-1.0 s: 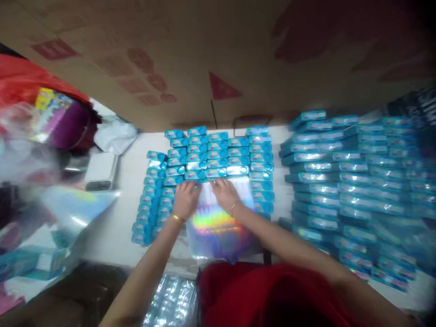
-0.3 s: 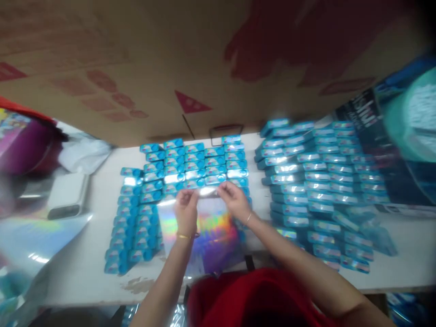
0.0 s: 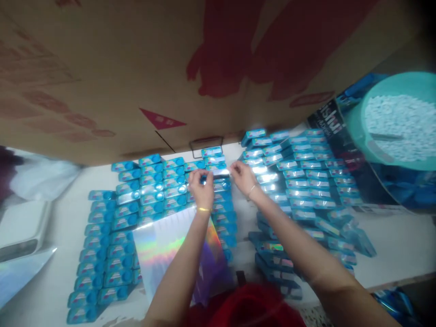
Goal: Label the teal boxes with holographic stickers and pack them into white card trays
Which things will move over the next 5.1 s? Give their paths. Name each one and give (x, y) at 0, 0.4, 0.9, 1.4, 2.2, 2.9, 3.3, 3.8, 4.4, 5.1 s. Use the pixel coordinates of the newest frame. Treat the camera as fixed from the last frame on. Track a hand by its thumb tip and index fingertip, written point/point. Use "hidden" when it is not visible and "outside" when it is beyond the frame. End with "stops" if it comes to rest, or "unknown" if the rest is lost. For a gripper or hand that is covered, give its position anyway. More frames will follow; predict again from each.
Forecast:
holographic sticker sheet: (178, 257) (178, 257) (178, 257) (182, 260) (186, 262) (188, 260) (185, 263) (179, 271) (185, 262) (191, 254)
holographic sticker strip: hidden hidden hidden hidden hidden hidden (150, 263) (160, 253) hidden hidden
left hand: (210, 172)/(210, 175) (215, 168)/(215, 170) (214, 178)/(220, 168) (146, 224)/(150, 217) (142, 267)/(142, 267) (151, 241)/(155, 234) (143, 271)/(144, 269) (143, 256)/(139, 258) (149, 238)/(147, 231) (146, 244)/(151, 238)
right hand: (229, 167)/(230, 172) (230, 163)/(231, 165) (231, 173)/(223, 173) (188, 210)/(181, 202) (171, 235)/(161, 228) (174, 234)/(161, 226) (173, 233)/(161, 223) (165, 254)/(172, 256) (186, 227)/(185, 215) (159, 248)/(153, 231)

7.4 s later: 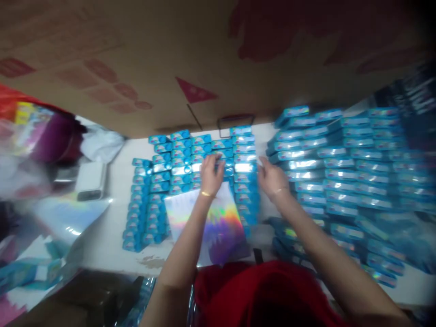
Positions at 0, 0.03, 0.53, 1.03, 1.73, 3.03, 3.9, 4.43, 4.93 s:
holographic sticker sheet: (208, 225) (208, 225) (207, 225) (198, 229) (202, 225) (202, 225) (203, 255) outside outside
holographic sticker strip: hidden hidden hidden hidden (203, 217) (248, 168) hidden hidden hidden
left hand: (221, 163)/(219, 158) (213, 166)/(214, 162) (168, 205)/(170, 200) (169, 211)/(168, 210) (195, 220)/(189, 221) (242, 164)/(234, 157) (168, 260)/(162, 248) outside unknown
right hand: (255, 169)/(252, 160) (252, 169)/(251, 159) (180, 207)/(179, 206) (177, 205)/(176, 201) (212, 218)/(215, 219) (262, 175)/(253, 168) (225, 249)/(225, 225) outside/(239, 319) unknown

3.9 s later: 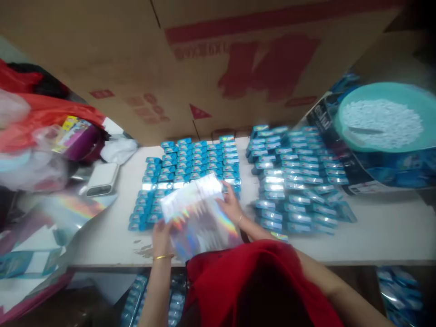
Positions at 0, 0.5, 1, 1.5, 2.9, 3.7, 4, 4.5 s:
holographic sticker sheet: (201, 218) (190, 262) (175, 291) (166, 248) (189, 192) (186, 188) stops
holographic sticker strip: hidden hidden hidden hidden hidden (229, 167) (239, 165) (237, 164)
left hand: (175, 218)/(169, 216) (154, 259)/(153, 256) unknown
right hand: (217, 198)/(217, 187) (215, 231)/(222, 196) (152, 279)/(161, 261) (194, 220)/(199, 222) (216, 169)/(217, 174) (234, 165)/(234, 171) (256, 157)/(246, 163) (245, 163)/(244, 167)

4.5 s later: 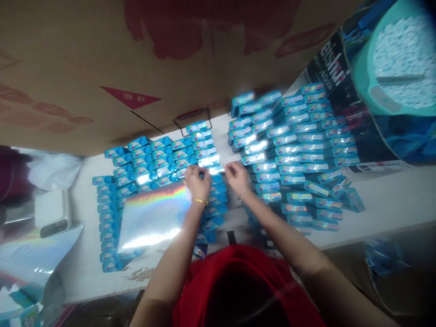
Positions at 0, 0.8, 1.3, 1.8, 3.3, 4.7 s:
holographic sticker sheet: (154, 217) (154, 217) (153, 236) (155, 220) (141, 230) (141, 230)
left hand: (206, 171)/(207, 172) (196, 169)/(195, 167) (172, 201)/(170, 195) (169, 194)/(166, 191) (200, 188)/(195, 192) (199, 188)/(197, 183)
right hand: (225, 167)/(226, 172) (223, 175)/(217, 163) (181, 195)/(184, 185) (180, 200)/(172, 188) (218, 185)/(220, 189) (228, 184)/(221, 174)

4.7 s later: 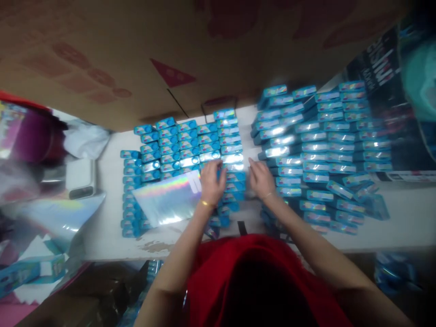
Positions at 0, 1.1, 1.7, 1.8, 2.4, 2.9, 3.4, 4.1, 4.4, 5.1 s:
holographic sticker strip: hidden (187, 198) (240, 175) (240, 176) (236, 176) hidden hidden hidden hidden hidden
holographic sticker strip: hidden hidden hidden hidden hidden hidden (185, 197) (236, 190) (240, 188) (238, 185)
left hand: (223, 169)/(222, 164) (178, 199)/(175, 200) (234, 176)/(233, 178) (234, 176)/(233, 177) (232, 186)/(236, 176) (178, 180)/(181, 176) (181, 199)/(181, 197) (227, 189)/(222, 191) (233, 186)/(229, 188) (233, 186)/(230, 185)
right hand: (250, 170)/(243, 160) (202, 185)/(195, 183) (251, 175)/(250, 179) (250, 174)/(249, 178) (251, 186)/(244, 176) (194, 193)/(186, 187) (197, 192)/(188, 188) (252, 186)/(252, 189) (249, 186)/(248, 191) (251, 183)/(248, 182)

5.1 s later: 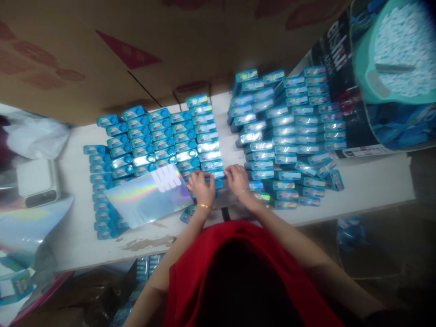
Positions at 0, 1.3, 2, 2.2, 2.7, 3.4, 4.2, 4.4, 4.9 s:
holographic sticker strip: hidden hidden (204, 195) (217, 188) (216, 185) hidden hidden hidden hidden
holographic sticker strip: hidden hidden hidden hidden hidden hidden (137, 215) (150, 216) (211, 202)
left hand: (212, 176)/(208, 175) (154, 187)/(157, 183) (195, 197)/(193, 199) (208, 190)/(207, 192) (208, 186)/(203, 182) (137, 185)/(138, 175) (132, 220)/(131, 221) (135, 228)/(132, 228) (204, 203)/(203, 205)
right hand: (228, 171)/(226, 171) (171, 189)/(163, 184) (212, 193)/(215, 195) (226, 183)/(227, 187) (228, 183)/(226, 177) (172, 191)/(162, 186) (164, 192)/(157, 187) (170, 200)/(162, 203) (221, 201)/(222, 203)

